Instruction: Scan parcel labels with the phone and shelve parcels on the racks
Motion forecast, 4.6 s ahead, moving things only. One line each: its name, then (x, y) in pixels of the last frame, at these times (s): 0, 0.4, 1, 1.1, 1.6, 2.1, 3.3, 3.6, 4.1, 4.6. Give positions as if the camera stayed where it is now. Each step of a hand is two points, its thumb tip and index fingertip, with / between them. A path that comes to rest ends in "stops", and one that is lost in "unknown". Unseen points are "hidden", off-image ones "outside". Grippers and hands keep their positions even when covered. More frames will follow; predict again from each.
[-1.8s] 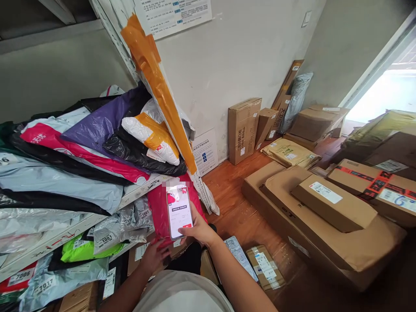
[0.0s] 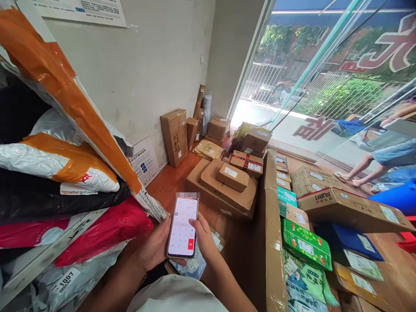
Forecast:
smartphone: (183, 225) (186, 234) (196, 232) (197, 232) (196, 227) (197, 225) (197, 225) (199, 222) (203, 219) (209, 216)
left hand: (172, 216)/(186, 213) (171, 221)/(189, 220) (185, 225)/(199, 222) (187, 224)/(200, 223) (186, 232)/(194, 210) (185, 236)/(190, 210) (182, 245)/(191, 211) (185, 237)/(196, 208) (189, 230)/(200, 204) (201, 223)/(201, 206)
right hand: (188, 220)/(185, 214) (195, 245)/(188, 220) (199, 225)/(200, 216) (199, 221)/(200, 215) (205, 236)/(197, 220) (206, 230)/(197, 219) (205, 223)/(197, 222) (204, 244)/(200, 217) (212, 235)/(203, 214) (221, 213)/(207, 207)

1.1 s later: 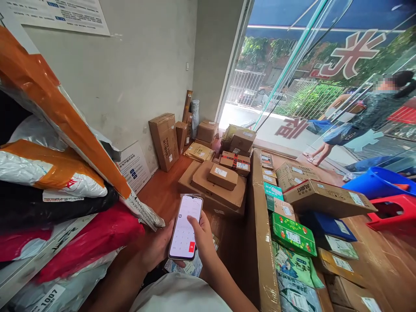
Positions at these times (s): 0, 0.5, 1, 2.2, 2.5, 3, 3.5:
smartphone: (186, 226) (185, 222) (186, 221) (186, 220) (187, 217) (191, 214) (196, 210)
left hand: (176, 219)/(190, 219) (175, 227)/(183, 207) (174, 231)/(179, 208) (172, 240)/(181, 209) (174, 231)/(185, 205) (178, 225)/(188, 201) (189, 218)/(190, 203)
right hand: (187, 216)/(188, 211) (193, 229)/(186, 216) (193, 223)/(186, 215) (192, 216)/(186, 217) (192, 235)/(188, 212) (199, 227)/(191, 209) (206, 206)/(195, 202)

